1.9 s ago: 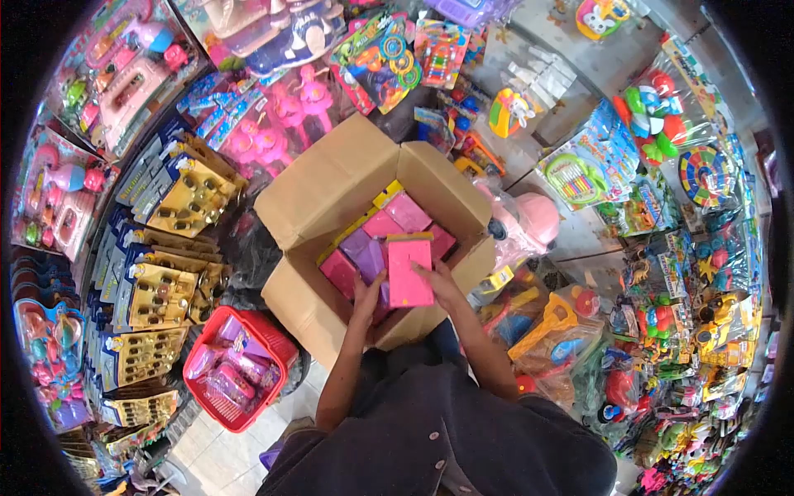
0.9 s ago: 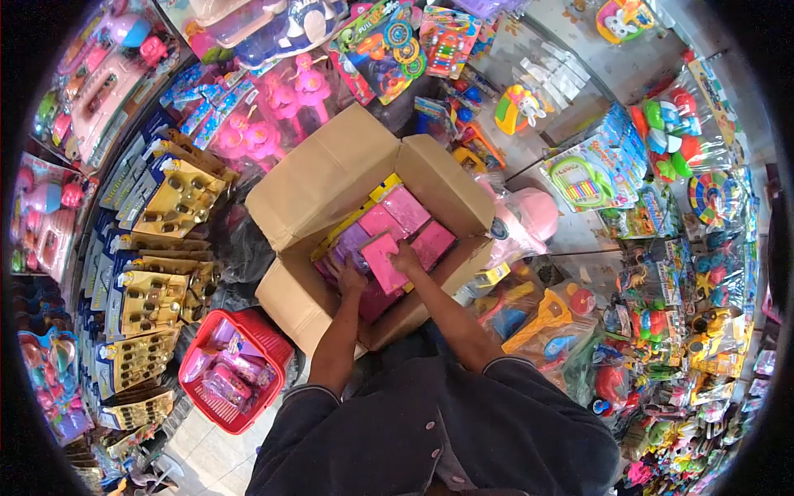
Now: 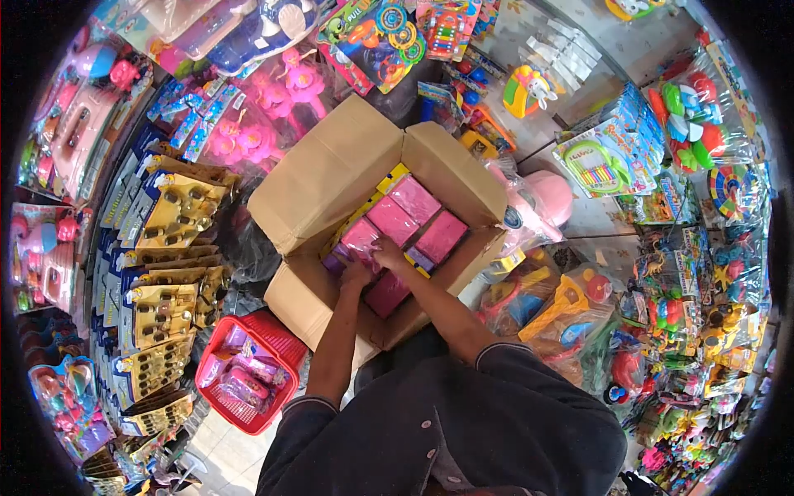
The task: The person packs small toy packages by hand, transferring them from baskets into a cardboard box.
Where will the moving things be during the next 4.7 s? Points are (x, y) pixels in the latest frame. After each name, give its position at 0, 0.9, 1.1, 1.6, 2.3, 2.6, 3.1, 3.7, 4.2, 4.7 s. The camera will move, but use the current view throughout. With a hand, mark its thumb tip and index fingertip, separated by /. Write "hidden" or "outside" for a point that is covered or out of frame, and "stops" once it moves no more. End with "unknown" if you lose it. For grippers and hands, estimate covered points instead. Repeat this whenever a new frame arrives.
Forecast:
purple toy package: (339, 262) (352, 272) stops
purple toy package: hidden hidden hidden hidden hidden hidden hidden (223, 408) (232, 390) (245, 382)
left hand: (371, 261)/(346, 250) (390, 302)/(398, 298) (394, 297)/(402, 294) (422, 338)/(429, 330) (386, 424)/(393, 416) (345, 434)/(353, 425) (243, 427)/(249, 421) (228, 417)/(225, 405) (242, 399)/(224, 396) (250, 389)/(241, 379)
right hand: (366, 252)/(371, 242) (405, 339)/(406, 322) (408, 346)/(409, 326) (433, 397)/(435, 377) (406, 451)/(406, 432) (364, 443)/(363, 430) (258, 435)/(257, 424) (235, 404)/(238, 398) (244, 371)/(248, 359) (259, 373)/(262, 354)

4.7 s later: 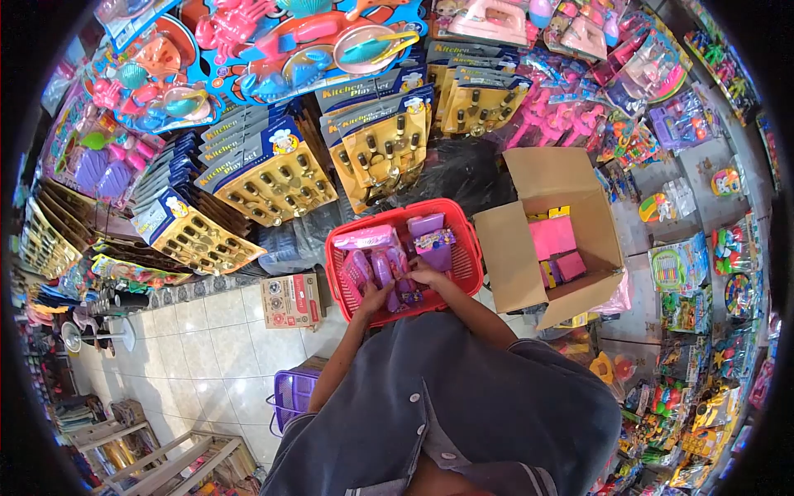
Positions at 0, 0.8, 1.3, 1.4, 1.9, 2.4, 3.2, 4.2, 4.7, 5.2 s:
pink toy package: (398, 264) (418, 260) (427, 279) (432, 280) (452, 336) (509, 363) (562, 390) (605, 275) (586, 246) (574, 233)
purple toy package: (383, 273) (382, 271) (399, 266) (407, 265) (465, 317) (515, 337) (577, 368) (603, 256) (569, 237) (561, 240)
left hand: (394, 280)/(371, 270) (382, 275)/(382, 268) (393, 278)/(395, 266) (397, 281)/(401, 266) (450, 321)/(457, 305) (510, 322)/(521, 324) (587, 362)/(582, 369) (608, 260)/(608, 240) (578, 239)/(572, 223) (562, 239)/(563, 224)
right hand: (398, 275)/(408, 262) (424, 274)/(424, 253) (452, 278)/(442, 270) (458, 283)/(450, 271) (480, 336)/(473, 328) (536, 373)/(539, 351) (581, 399)/(594, 388) (626, 272)/(613, 271) (595, 239)/(600, 242) (576, 233)/(591, 226)

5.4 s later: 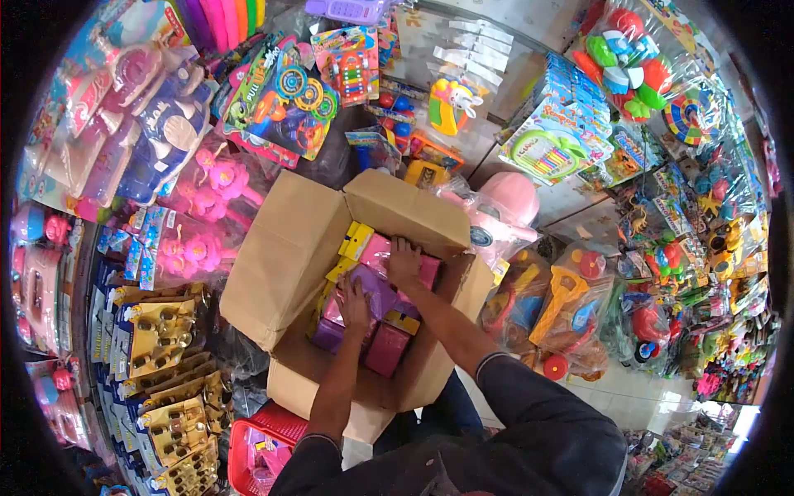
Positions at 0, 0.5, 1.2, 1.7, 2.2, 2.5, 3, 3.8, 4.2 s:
left hand: (371, 294)/(354, 275) (375, 291)/(358, 271) (368, 318)/(352, 286) (373, 316)/(360, 296) (396, 383)/(397, 369) (415, 416)/(417, 403) (437, 479)/(426, 459) outside/(323, 492) (258, 477)/(262, 465)
right hand: (379, 264)/(395, 234) (381, 287)/(390, 293) (386, 286)/(398, 284) (378, 293)/(389, 292) (448, 376)/(426, 368) (475, 403)/(454, 391) (475, 476)/(462, 469) outside/(343, 494) (284, 474)/(281, 467)

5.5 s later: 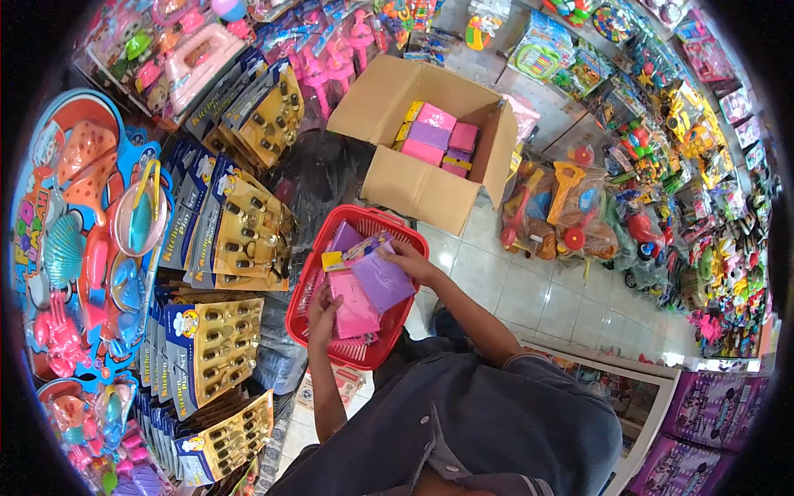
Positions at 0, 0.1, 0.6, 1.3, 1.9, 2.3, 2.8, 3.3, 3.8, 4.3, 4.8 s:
pink toy package: (351, 300) (352, 297) (444, 249) (489, 225) (457, 155) (454, 177) (451, 183) (456, 175) (451, 192) (452, 182) (454, 170)
purple toy package: (381, 274) (391, 272) (485, 245) (521, 226) (495, 115) (452, 132) (457, 147) (459, 134) (454, 144) stops
left hand: (341, 296)/(330, 279) (337, 294)/(325, 275) (435, 241)/(424, 227) (482, 214)/(474, 209) (447, 138)/(444, 135) (448, 164)/(444, 165) (448, 169)/(440, 170) (455, 158)/(447, 157) (458, 173)/(449, 168) (460, 173)/(455, 171) (494, 175)/(494, 181)
right hand: (380, 251)/(376, 250) (393, 243)/(385, 251) (506, 221)/(493, 222) (539, 211)/(527, 215) (509, 106)/(511, 110) (460, 121)/(470, 122) (459, 156)/(471, 137) (456, 142)/(456, 139) (446, 161)/(451, 157) (462, 135)/(460, 134) (522, 214)/(519, 216)

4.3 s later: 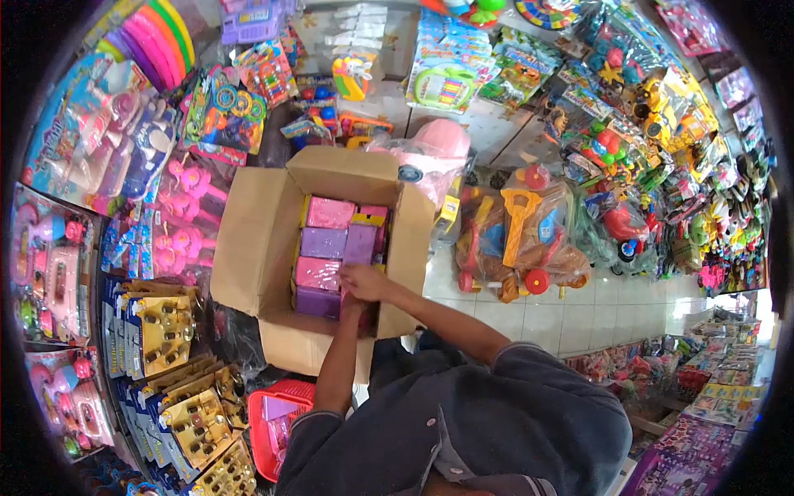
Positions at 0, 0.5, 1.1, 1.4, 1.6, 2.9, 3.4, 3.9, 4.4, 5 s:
left hand: (369, 289)/(365, 283) (390, 326)/(395, 325) (416, 380)/(415, 378) (412, 395)/(411, 396) (408, 410)/(407, 411) (400, 464)/(395, 457) (384, 468)/(385, 460) (296, 476)/(295, 466) (290, 445)/(265, 438) (285, 446)/(262, 440)
right hand: (340, 285)/(341, 276) (443, 336)/(444, 329) (462, 375)/(463, 374) (471, 375)/(473, 376) (465, 378)/(467, 379) (425, 446)/(422, 438) (406, 441)/(401, 434) (320, 468)/(316, 463) (279, 448)/(263, 441) (300, 435)/(281, 427)

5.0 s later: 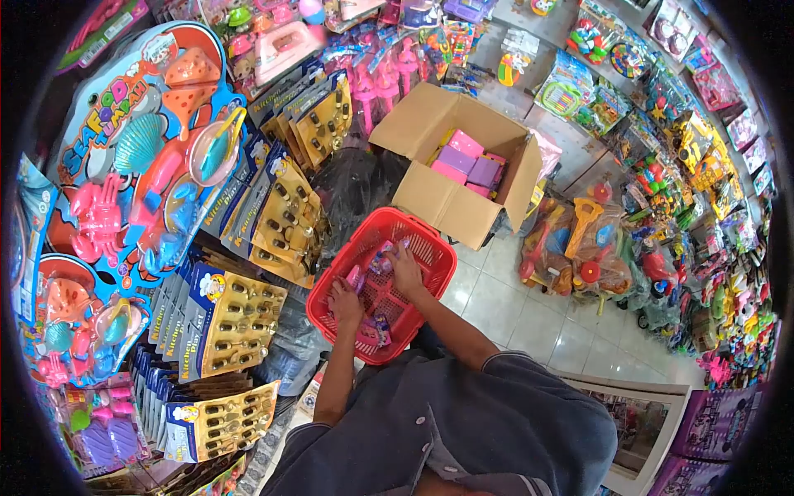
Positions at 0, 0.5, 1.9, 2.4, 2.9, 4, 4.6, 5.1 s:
pink toy package: (352, 281) (359, 287) (508, 259) (530, 240) (519, 187) (455, 176) (446, 178) (441, 186)
purple toy package: (387, 257) (386, 261) (507, 251) (535, 230) (526, 185) (451, 167) stops
left hand: (356, 298)/(338, 277) (353, 296)/(349, 285) (505, 266)/(518, 261) (561, 263)/(547, 247) (553, 209)/(535, 192) (475, 180)/(464, 159) (468, 180)/(460, 172) (464, 184)/(449, 185)
right hand: (397, 272)/(385, 253) (402, 275)/(395, 256) (554, 262)/(535, 254) (581, 240)/(558, 234) (561, 189)/(539, 187) (471, 153)/(469, 161) (477, 164)/(477, 153) (475, 165)/(476, 152)

